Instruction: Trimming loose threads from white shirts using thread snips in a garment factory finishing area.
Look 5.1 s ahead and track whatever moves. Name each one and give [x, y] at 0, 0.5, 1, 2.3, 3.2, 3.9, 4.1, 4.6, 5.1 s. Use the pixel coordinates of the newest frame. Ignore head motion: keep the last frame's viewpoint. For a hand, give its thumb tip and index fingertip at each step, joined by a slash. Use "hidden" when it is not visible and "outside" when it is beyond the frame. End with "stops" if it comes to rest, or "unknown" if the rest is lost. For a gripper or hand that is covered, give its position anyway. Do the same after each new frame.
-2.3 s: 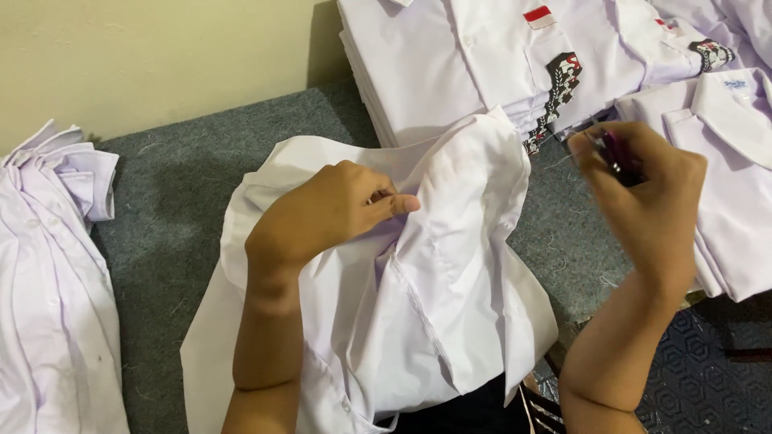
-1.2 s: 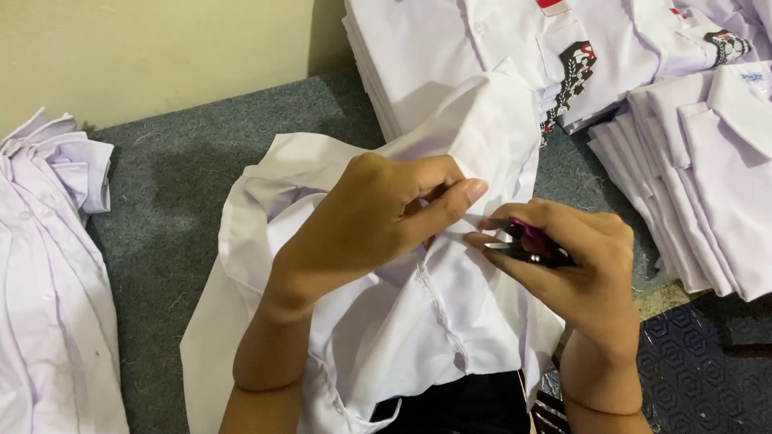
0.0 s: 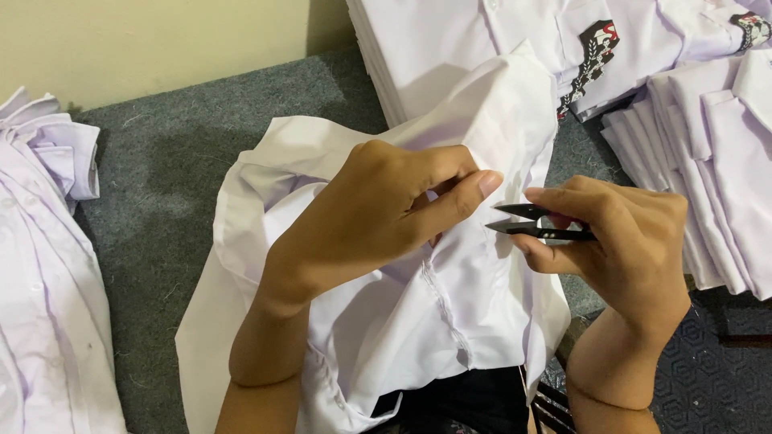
black and magenta thread snips: [537, 223] [521, 227] [518, 227] [537, 244] [566, 223] [516, 239] stops
left hand: [491, 183]/[439, 216] [494, 184]/[432, 215] [494, 183]/[431, 215] [493, 173]/[434, 207] [483, 185]/[418, 216] [480, 180]/[418, 217] [480, 180]/[417, 214] [482, 181]/[422, 220] [484, 182]/[425, 219]
right hand: [515, 241]/[544, 191] [510, 242]/[527, 202] [511, 240]/[522, 205] [496, 247]/[505, 214] [563, 255]/[537, 203] [502, 252]/[520, 220] [501, 249]/[528, 235] stops

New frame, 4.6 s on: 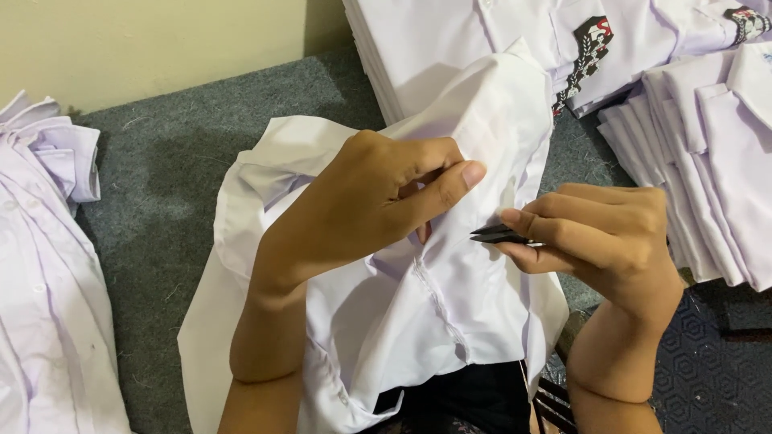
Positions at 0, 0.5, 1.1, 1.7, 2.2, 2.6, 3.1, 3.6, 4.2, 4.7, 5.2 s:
white button-up shirt: [392, 271] [394, 272] [394, 269] [391, 268] [388, 250] [381, 250] [404, 237] [407, 241] [358, 231] stops
black and magenta thread snips: [507, 235] [506, 233] [523, 257] [609, 164] [589, 124] [536, 161] [616, 113] [766, 164] [616, 167] [439, 261] [462, 233]
left hand: [475, 175]/[418, 214] [478, 176]/[420, 213] [477, 169]/[419, 208] [449, 159]/[395, 202] [340, 119]/[303, 175] [287, 106]/[282, 164] [269, 43]/[250, 108] [294, 39]/[280, 102] [214, 27]/[221, 78] [209, 47]/[203, 95] [211, 58]/[198, 106]
right hand: [495, 242]/[517, 226] [497, 238]/[520, 224] [485, 283]/[488, 233] [573, 144]/[596, 147] [541, 137]/[571, 83] [502, 181]/[499, 173] [572, 118]/[571, 105] [726, 103]/[730, 121] [565, 156]/[562, 156] [428, 272]/[433, 255] [448, 248]/[450, 228]

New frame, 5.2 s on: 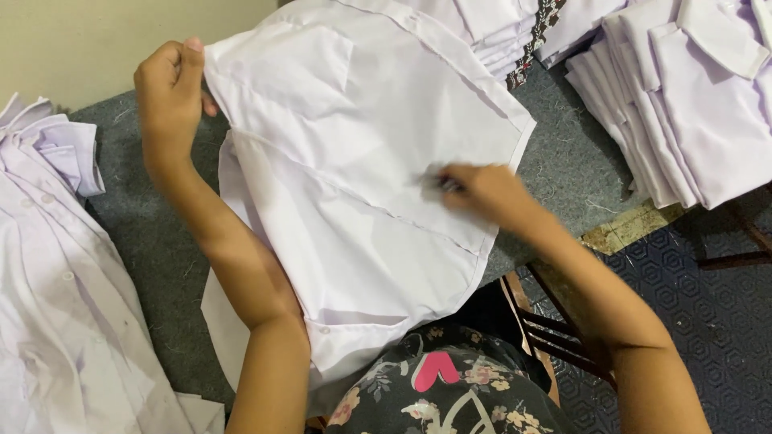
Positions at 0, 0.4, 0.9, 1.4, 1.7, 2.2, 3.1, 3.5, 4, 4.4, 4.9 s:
white button-up shirt: [350, 190] [348, 194] [350, 193] [374, 230] [383, 229] [385, 227] [383, 220] stops
black and magenta thread snips: [446, 183] [573, 134] [546, 125] [565, 138] [563, 140] [557, 140] [506, 202] [507, 197] [508, 194] [508, 190] [522, 188]
left hand: [195, 39]/[190, 86] [184, 59]/[181, 104] [166, 46]/[149, 24] [493, 182]/[489, 161] [496, 176]/[487, 161] [495, 160]/[488, 160] [485, 154]/[476, 157] [483, 149]/[476, 150] [484, 147]/[481, 148] [484, 145]/[475, 148] [479, 139]/[466, 140]
right hand: [435, 198]/[435, 181] [561, 148]/[561, 140] [510, 137]/[537, 138] [516, 159]/[547, 151] [511, 156]/[546, 151] [509, 154]/[536, 153] [500, 165]/[493, 236] [501, 157]/[483, 199] [499, 154]/[488, 204] [499, 153]/[491, 197] [506, 152]/[502, 200]

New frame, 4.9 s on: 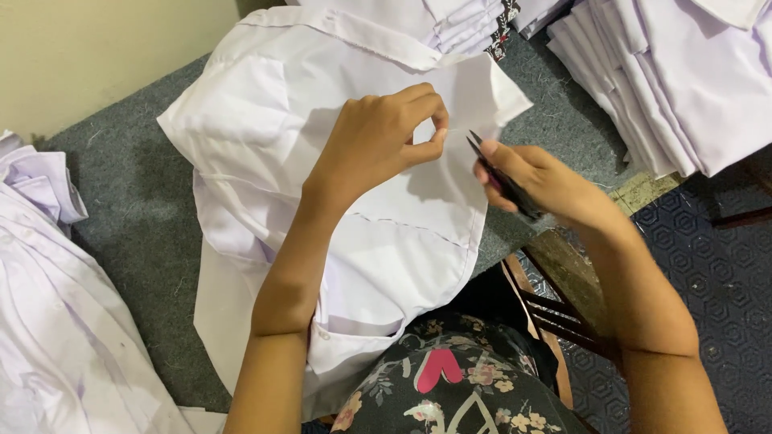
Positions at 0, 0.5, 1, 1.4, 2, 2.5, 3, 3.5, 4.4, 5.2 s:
white button-up shirt: [356, 219] [332, 186] [331, 190] [337, 210] [312, 188] [297, 202] [293, 203] [293, 204] [300, 220] [296, 225]
black and magenta thread snips: [501, 176] [532, 142] [536, 143] [547, 140] [462, 226] [453, 232] [445, 237] [446, 239] [438, 257] [424, 269]
left hand: [446, 130]/[434, 132] [474, 165]/[465, 166] [477, 173]/[471, 170] [446, 230]/[443, 236] [380, 225]/[367, 226] [367, 225]/[359, 231] [366, 228]/[359, 229] [372, 235]/[361, 235] [371, 236]/[365, 254] [379, 252]/[374, 264]
right hand: [480, 139]/[481, 190] [483, 163]/[518, 144] [499, 175]/[527, 159] [517, 161]/[539, 161] [420, 242]/[454, 239] [411, 239]/[442, 240] [407, 247]/[438, 246] [407, 248]/[440, 247] [398, 259]/[430, 259] [414, 280]/[420, 256]

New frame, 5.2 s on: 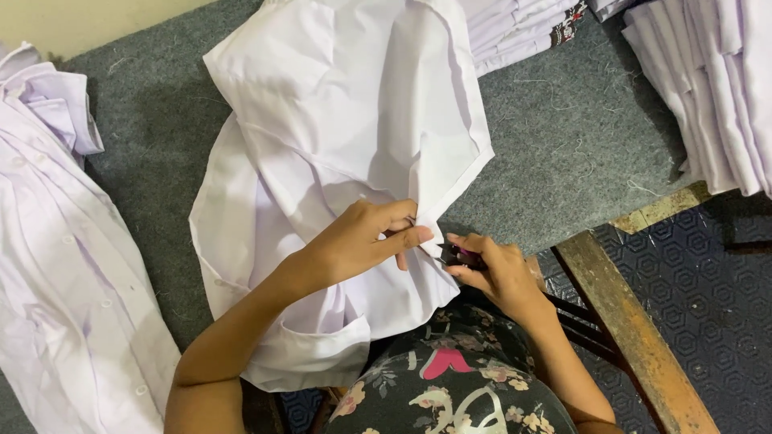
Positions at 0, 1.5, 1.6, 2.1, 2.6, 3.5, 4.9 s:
white button-up shirt: [335, 190] [333, 189] [331, 191] [346, 195] [362, 191] [368, 191] [351, 219]
black and magenta thread snips: [458, 256] [541, 206] [533, 202] [508, 213] [600, 207] [625, 203] [506, 190]
left hand: [424, 232]/[414, 244] [424, 234]/[420, 242] [429, 236]/[425, 239] [311, 175]/[322, 154] [299, 187]/[312, 183] [290, 123]/[302, 119] [257, 184]/[239, 162]
right hand: [446, 265]/[455, 241] [513, 201]/[532, 190] [510, 204]/[534, 187] [473, 214]/[497, 214] [559, 211]/[581, 211] [589, 204]/[615, 208] [482, 185]/[495, 191]

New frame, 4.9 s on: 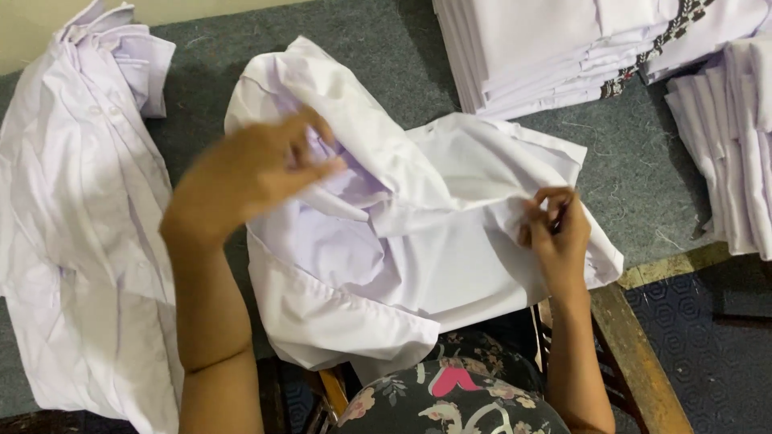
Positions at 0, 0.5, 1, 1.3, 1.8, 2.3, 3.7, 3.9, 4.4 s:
white button-up shirt: [398, 223] [412, 214] [402, 197] [397, 187] [388, 188] [377, 191] [375, 218] [379, 224] [368, 241]
black and magenta thread snips: [555, 219] [624, 217] [602, 226] [583, 201] [654, 215] [602, 259] [511, 240] [546, 237] [536, 309]
left hand: [346, 171]/[328, 149] [353, 90]/[350, 109] unknown
right hand: [530, 211]/[545, 219] [578, 200]/[602, 218] [573, 213]/[584, 213] [551, 191]/[586, 176] [621, 193]/[645, 190] [570, 245]/[584, 240] [512, 239]/[502, 224] [532, 228]/[528, 222] [527, 311]/[497, 312]

